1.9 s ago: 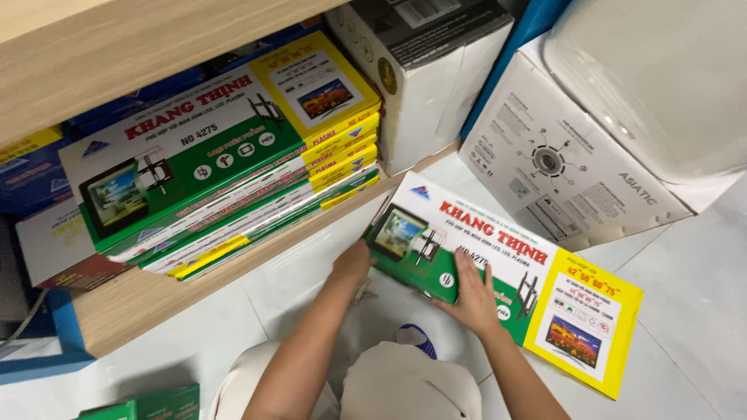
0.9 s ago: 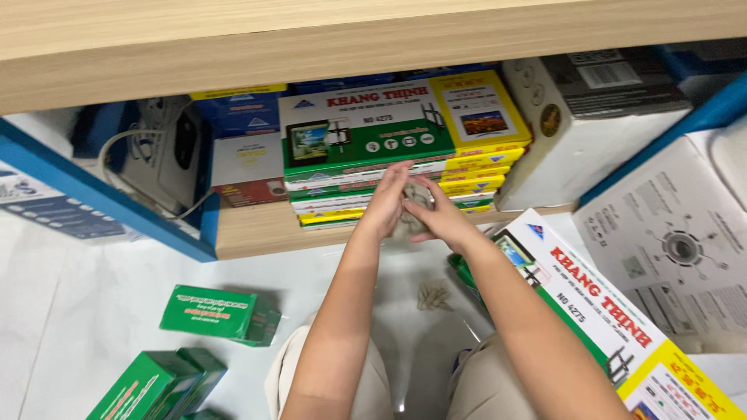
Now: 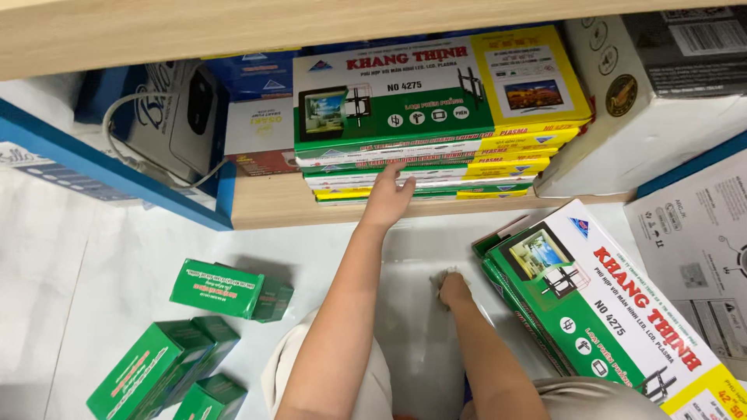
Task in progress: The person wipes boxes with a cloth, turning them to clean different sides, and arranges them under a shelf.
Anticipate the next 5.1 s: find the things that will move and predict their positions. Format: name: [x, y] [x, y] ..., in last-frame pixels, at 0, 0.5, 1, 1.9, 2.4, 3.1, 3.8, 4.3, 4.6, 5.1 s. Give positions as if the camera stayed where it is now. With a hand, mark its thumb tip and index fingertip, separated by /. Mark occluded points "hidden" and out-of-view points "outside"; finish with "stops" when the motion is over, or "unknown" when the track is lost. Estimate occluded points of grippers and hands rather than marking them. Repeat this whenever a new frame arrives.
beige cloth gloves used as a rag: [444, 283] [410, 185] [408, 180] [435, 172] [450, 177] [424, 195] [426, 190] [437, 182] [426, 188] [397, 204]
left hand: [414, 179]/[402, 163] [387, 165]/[369, 156] [381, 189]/[385, 173] [388, 184]/[389, 174] [392, 185]/[402, 180] [387, 173]/[382, 192] [392, 186]/[392, 169] [432, 213]/[417, 186] [392, 183]/[393, 174] [393, 181]/[394, 178]
right hand: [439, 290]/[439, 287] [430, 173]/[418, 175] [442, 161]/[423, 158] [457, 146]/[451, 130] [463, 150]/[473, 126] [462, 159]/[454, 149] [487, 148]/[467, 152] [494, 145]/[464, 155] [491, 153]/[477, 159] [418, 219]/[411, 171]

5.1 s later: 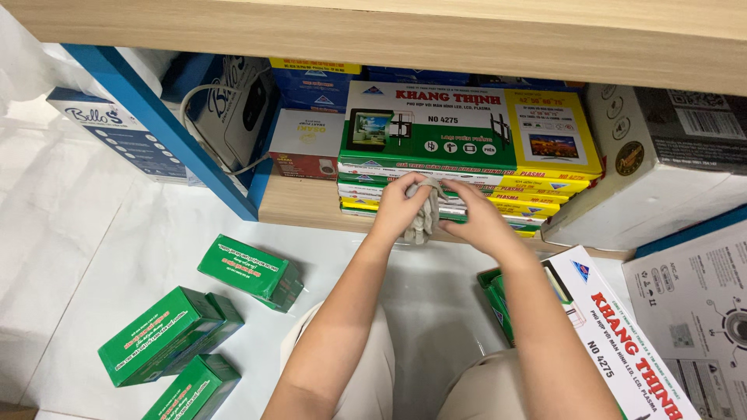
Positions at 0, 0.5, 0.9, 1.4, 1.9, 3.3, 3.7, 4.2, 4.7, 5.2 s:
beige cloth gloves used as a rag: [424, 212] [451, 215] [467, 217] [450, 220] [458, 228] [445, 221] [455, 218] [455, 223] [443, 220] [428, 245]
left hand: [428, 187]/[429, 187] [433, 196]/[425, 166] [445, 214]/[456, 192] [431, 211]/[442, 168] [438, 214]/[445, 170] [433, 202]/[438, 187] [445, 208]/[436, 200] [454, 213]/[454, 205] [450, 198]/[442, 188] [372, 224]/[368, 214]
right hand: [446, 222]/[447, 180] [488, 184]/[481, 184] [485, 183]/[489, 180] [443, 208]/[449, 188] [452, 199]/[456, 192] [463, 187]/[460, 186] [478, 183]/[468, 182] [472, 190]/[468, 191] [460, 194]/[452, 190] [441, 220]/[439, 216]

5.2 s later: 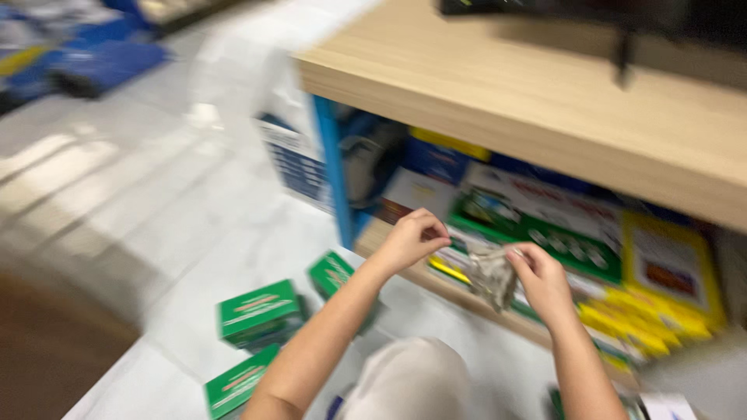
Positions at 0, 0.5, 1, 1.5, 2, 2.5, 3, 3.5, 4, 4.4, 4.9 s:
green, white and yellow Khang Thinh TV mount box: [572, 243] [572, 243] [572, 243] [572, 243] [572, 243] [572, 243] [572, 243] [572, 243] [572, 243] [563, 185] [569, 197]
beige cloth gloves used as a rag: [491, 275] [385, 242] [194, 261] [245, 249] [381, 224] [272, 243] [301, 239] [428, 247] [493, 279] [495, 278] [486, 273]
left hand: [447, 242]/[444, 233] [123, 209]/[91, 163] outside outside [227, 220]/[204, 172] [56, 229]/outside [96, 225]/[25, 168] [333, 217]/[315, 166] [431, 243]/[423, 207] [444, 208]/[438, 178] [439, 238]/[432, 208]
right hand: [509, 255]/[507, 252] [398, 198]/[406, 190] [166, 207]/[184, 196] [237, 206]/[250, 197] [370, 196]/[375, 190] [281, 202]/[289, 196] [292, 204]/[299, 201] [444, 224]/[447, 221] [499, 261]/[504, 263] [504, 263]/[508, 266] [496, 263]/[503, 268]

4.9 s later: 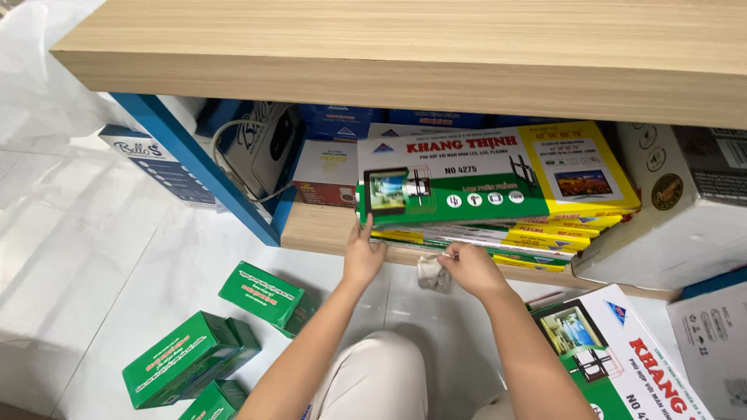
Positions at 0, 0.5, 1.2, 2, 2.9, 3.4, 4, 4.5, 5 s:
beige cloth gloves used as a rag: [433, 272] [449, 259] [448, 264] [475, 267] [425, 252] [453, 253] [438, 263] [438, 260] [445, 249]
left hand: [382, 242]/[368, 213] [435, 226]/[430, 203] [446, 255]/[447, 243] [464, 272]/[465, 272] [416, 231]/[427, 232] [460, 255]/[450, 217] [429, 238]/[433, 229] [422, 231]/[423, 236] [416, 230]/[425, 228]
right hand: [440, 260]/[449, 262] [459, 234]/[459, 239] [451, 262]/[461, 237] [493, 225]/[491, 226] [432, 281]/[426, 263] [467, 223]/[453, 219] [455, 255]/[438, 242] [446, 248]/[437, 242] [462, 235]/[452, 229]

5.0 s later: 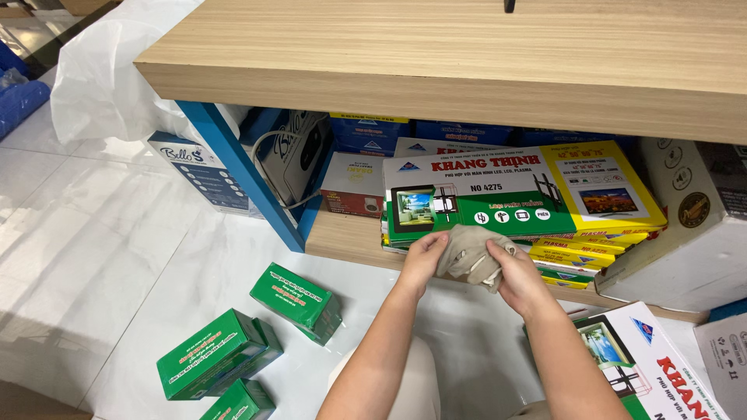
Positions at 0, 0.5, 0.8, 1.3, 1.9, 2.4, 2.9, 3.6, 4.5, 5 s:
beige cloth gloves used as a rag: [473, 254] [477, 254] [480, 253] [480, 250] [478, 253] [474, 257] [469, 256] [440, 244] [458, 252] [486, 251]
left hand: [445, 235]/[452, 235] [448, 240]/[445, 232] [451, 244]/[447, 238] [453, 244]/[454, 233] [457, 244]/[461, 237] [458, 247]/[459, 241] [453, 243]/[454, 237] [425, 235]/[419, 230] [399, 239]/[383, 234] [401, 239]/[393, 242]
right hand: [491, 241]/[480, 236] [495, 240]/[485, 234] [498, 239]/[488, 234] [496, 238]/[487, 231] [487, 241]/[478, 236] [482, 244]/[475, 239] [476, 243]/[469, 237] [444, 234]/[441, 228] [471, 240]/[468, 236] [501, 241]/[497, 236]

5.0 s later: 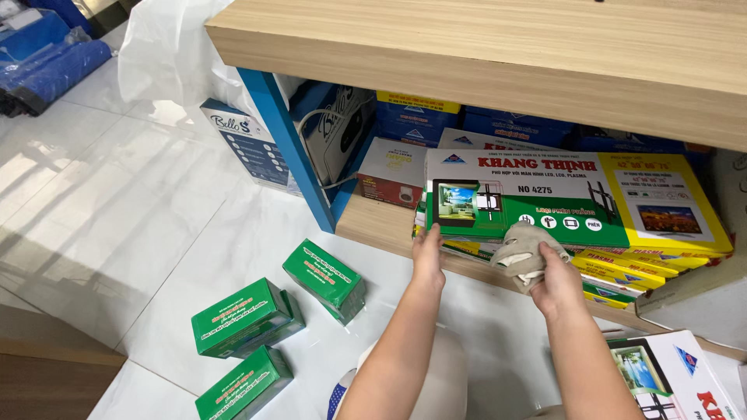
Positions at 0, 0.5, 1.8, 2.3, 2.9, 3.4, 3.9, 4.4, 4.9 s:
green, white and yellow Khang Thinh TV mount box: [570, 199] [569, 199] [565, 208] [575, 211] [561, 192] [410, 242] stops
beige cloth gloves used as a rag: [525, 253] [525, 256] [447, 241] [452, 236] [466, 237] [385, 209] [299, 237] [358, 220] [449, 217]
left hand: [436, 230]/[426, 232] [430, 230]/[421, 230] [419, 236]/[443, 231] [432, 231]/[441, 227] [435, 212]/[424, 200] [185, 240]/[147, 212] [54, 303]/[1, 275] [242, 245]/[213, 208] [378, 222]/[359, 184]
right hand: [544, 246]/[540, 239] [546, 245]/[541, 240] [433, 265]/[433, 234] [448, 256]/[442, 238] [478, 234]/[477, 225] [400, 203]/[393, 190] [313, 223]/[304, 213] [373, 211]/[364, 198] [465, 209]/[454, 196]

